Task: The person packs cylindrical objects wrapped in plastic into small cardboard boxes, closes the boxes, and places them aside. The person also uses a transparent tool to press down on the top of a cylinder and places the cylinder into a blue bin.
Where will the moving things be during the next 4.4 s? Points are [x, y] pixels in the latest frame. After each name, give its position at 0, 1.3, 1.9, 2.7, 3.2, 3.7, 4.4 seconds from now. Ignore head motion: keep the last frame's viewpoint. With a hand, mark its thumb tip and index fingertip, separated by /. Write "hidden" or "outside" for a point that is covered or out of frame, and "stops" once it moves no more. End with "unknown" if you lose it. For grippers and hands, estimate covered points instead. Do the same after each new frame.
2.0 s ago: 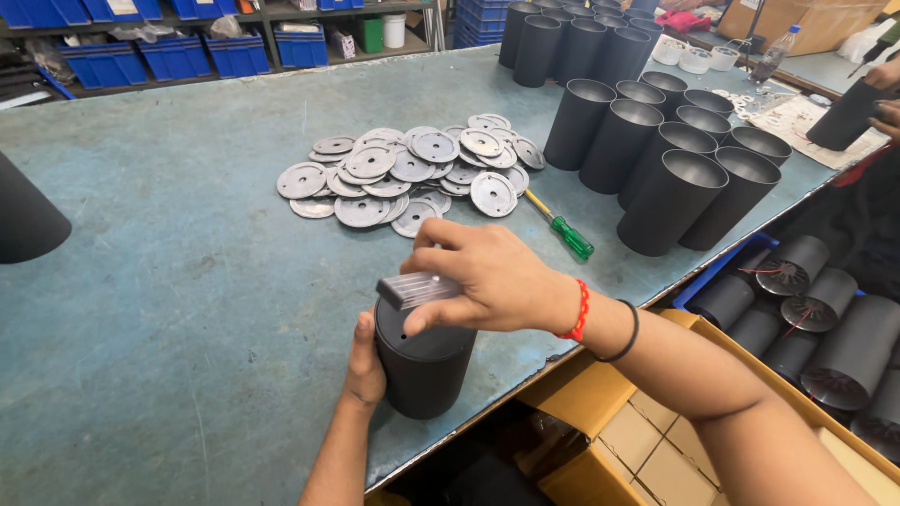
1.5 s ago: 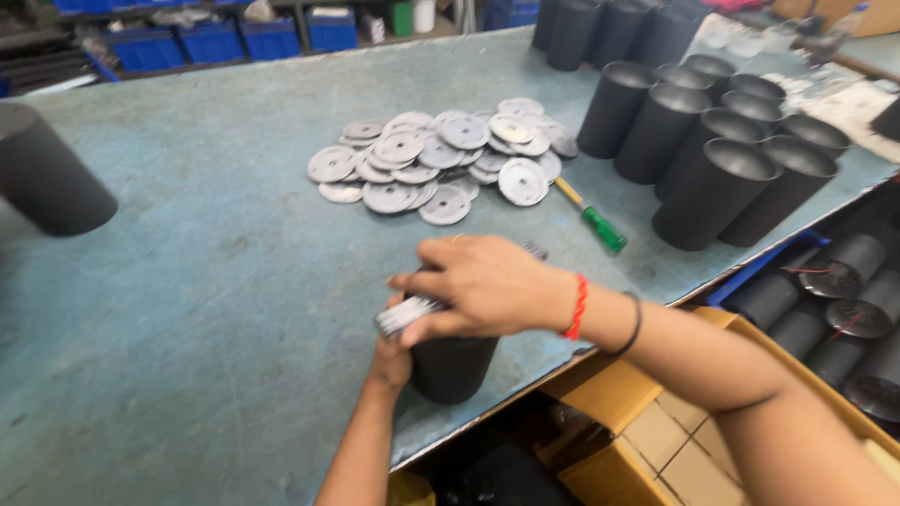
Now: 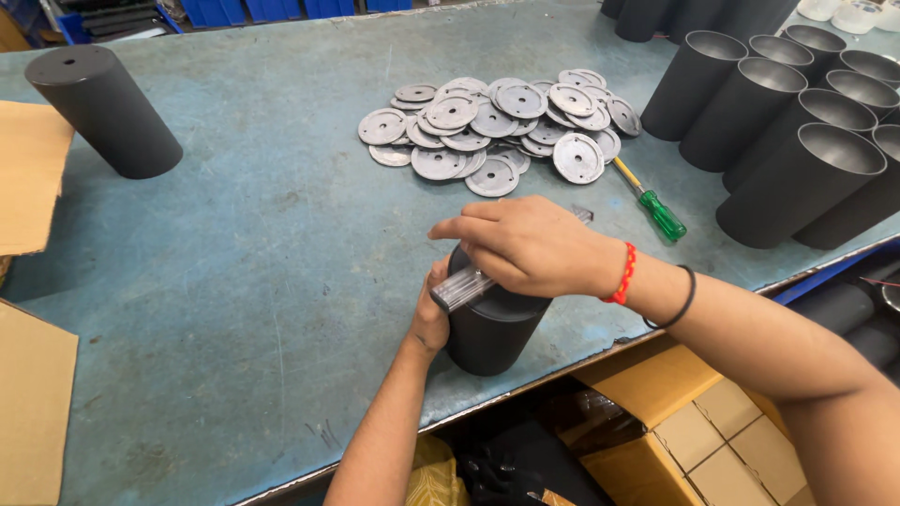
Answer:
right hand: [470, 254]/[434, 233] [476, 267]/[447, 253] [467, 239]/[448, 234] [457, 251]/[441, 241] [449, 256]/[446, 237] [437, 297]/[465, 287] [483, 280]/[471, 203]

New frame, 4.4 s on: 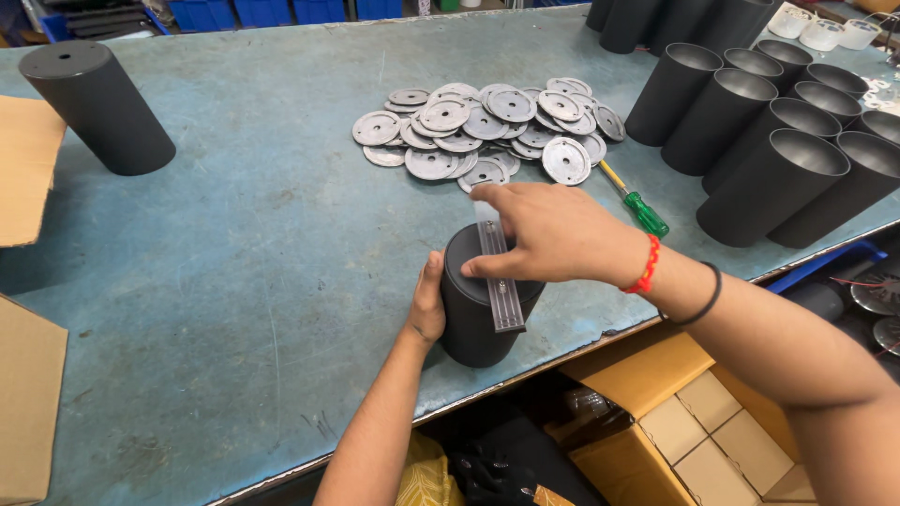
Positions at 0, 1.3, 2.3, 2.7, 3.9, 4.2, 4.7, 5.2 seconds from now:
flat silvery bar tool: [498, 267] [501, 257] [502, 274] [496, 244] [535, 262] [598, 188] [594, 219] [564, 211]
round metal lid disc: [492, 263] [495, 260] [483, 264] [482, 271] [506, 246] [654, 152] [578, 178] [542, 173]
left hand: [431, 254]/[474, 244] [430, 252]/[475, 242] [426, 253]/[472, 239] [429, 256]/[469, 243] [422, 256]/[468, 245] [411, 259]/[457, 255] [424, 258]/[468, 255] [437, 257]/[471, 244]
right hand: [481, 267]/[469, 195] [482, 256]/[486, 211] [482, 263]/[475, 215] [511, 263]/[463, 218] [527, 313]/[497, 248] [593, 219]/[582, 176] [582, 191]/[583, 192] [554, 196]/[572, 177]

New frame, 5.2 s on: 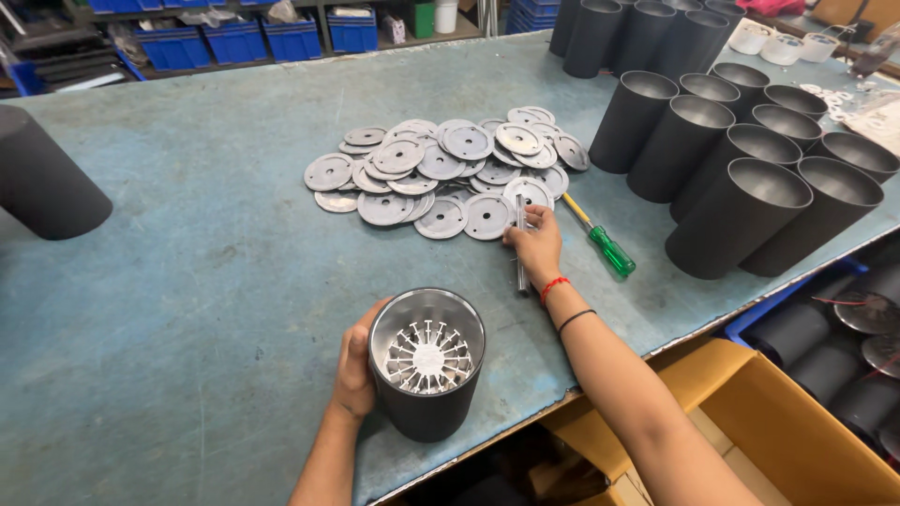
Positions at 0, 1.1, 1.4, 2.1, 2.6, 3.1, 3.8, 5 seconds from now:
flat silvery bar tool: [522, 246] [537, 256] [536, 260] [538, 260] [539, 262] [539, 264] [553, 263] [553, 264]
left hand: [358, 327]/[407, 301] [335, 317]/[368, 310] [335, 323]/[368, 316] [348, 321]/[373, 327] [351, 321]/[372, 334] [355, 322]/[370, 341] [353, 322]/[372, 334] [356, 322]/[374, 333]
right hand: [509, 232]/[527, 210] [524, 237]/[528, 231] [526, 239]/[530, 234] [527, 238]/[530, 234] [528, 238]/[532, 236] [547, 231]/[532, 225] [571, 224]/[544, 227] [563, 226]/[542, 228]

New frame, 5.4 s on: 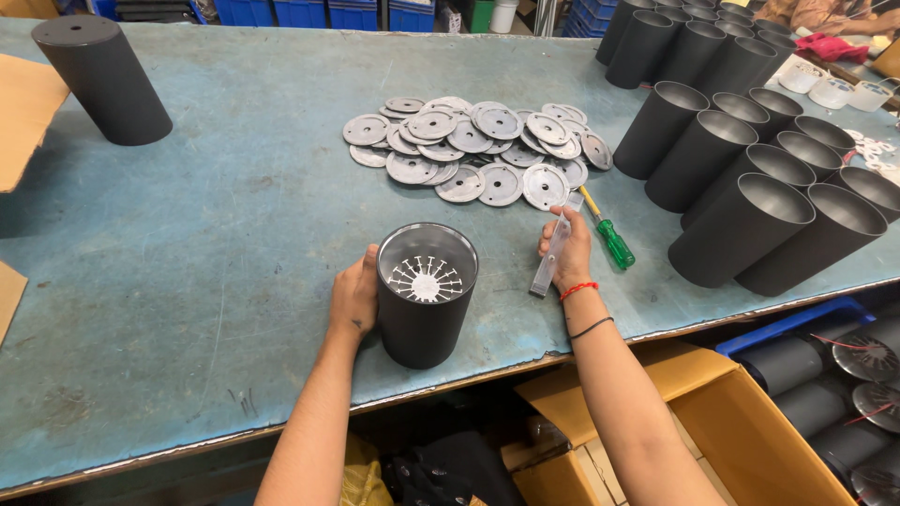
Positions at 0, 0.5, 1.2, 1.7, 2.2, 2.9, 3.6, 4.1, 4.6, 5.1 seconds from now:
black cylinder housing with heat sink: [425, 297] [424, 297] [424, 296] [425, 296] [425, 296] [428, 290] [429, 289] [427, 291] [363, 260] [374, 261]
flat silvery bar tool: [557, 245] [555, 245] [555, 244] [555, 245] [555, 245] [549, 244] [549, 247] [549, 248] [500, 300] [475, 319]
left hand: [369, 246]/[384, 267] [370, 246]/[384, 268] [370, 246]/[385, 268] [373, 248]/[386, 260] [369, 254]/[394, 267] [399, 309]/[403, 240] [435, 330]/[388, 221] [431, 328]/[392, 226] [299, 244]/[357, 227] [305, 241]/[371, 230]

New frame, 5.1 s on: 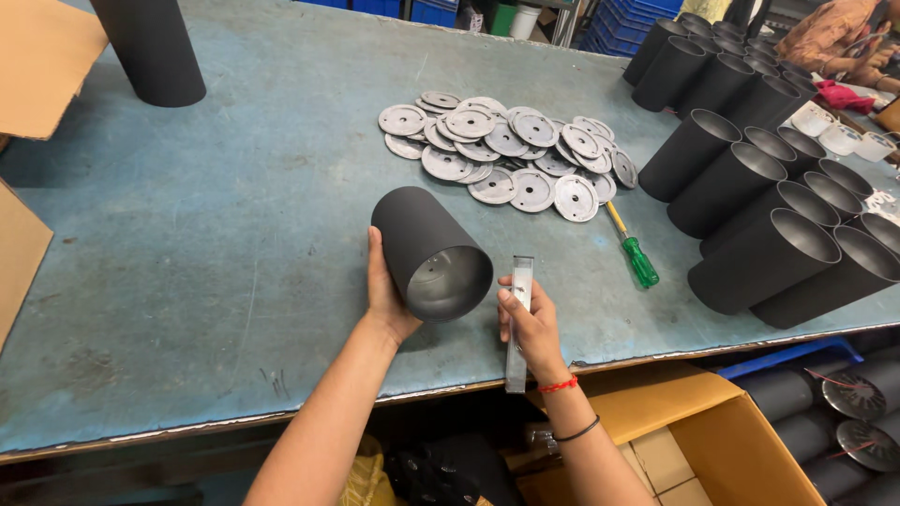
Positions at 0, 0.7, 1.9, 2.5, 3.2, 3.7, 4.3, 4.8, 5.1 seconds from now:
black cylinder housing with heat sink: [430, 254] [423, 254] [438, 251] [491, 271] [492, 269] [481, 253] [464, 236] [468, 241] [469, 242]
left hand: [367, 227]/[429, 224] [362, 233]/[423, 226] [453, 266]/[420, 217] [502, 310]/[454, 234] [499, 313]/[456, 231] [496, 300]/[435, 218] [482, 284]/[416, 213] [485, 290]/[420, 216] [488, 291]/[423, 216]
right hand: [505, 292]/[501, 281] [508, 293]/[503, 285] [518, 291]/[508, 284] [524, 293]/[512, 286] [522, 295]/[512, 286] stops

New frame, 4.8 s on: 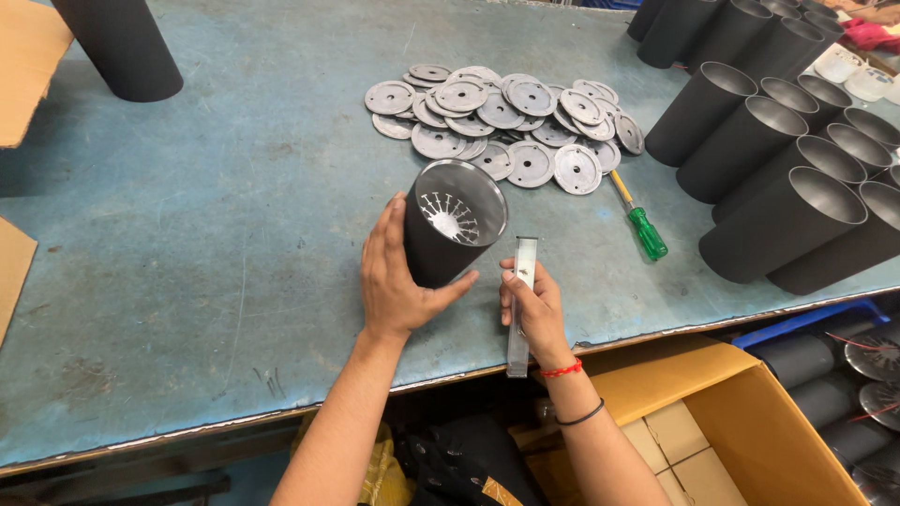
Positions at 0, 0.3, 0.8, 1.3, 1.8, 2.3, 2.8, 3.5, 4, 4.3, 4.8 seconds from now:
black cylinder housing with heat sink: [453, 225] [453, 226] [432, 226] [421, 226] stops
left hand: [475, 274]/[398, 201] [477, 275]/[400, 201] [465, 271]/[387, 203] [445, 259]/[367, 191] [368, 231]/[382, 201] [430, 260]/[367, 190] [463, 257]/[364, 191] stops

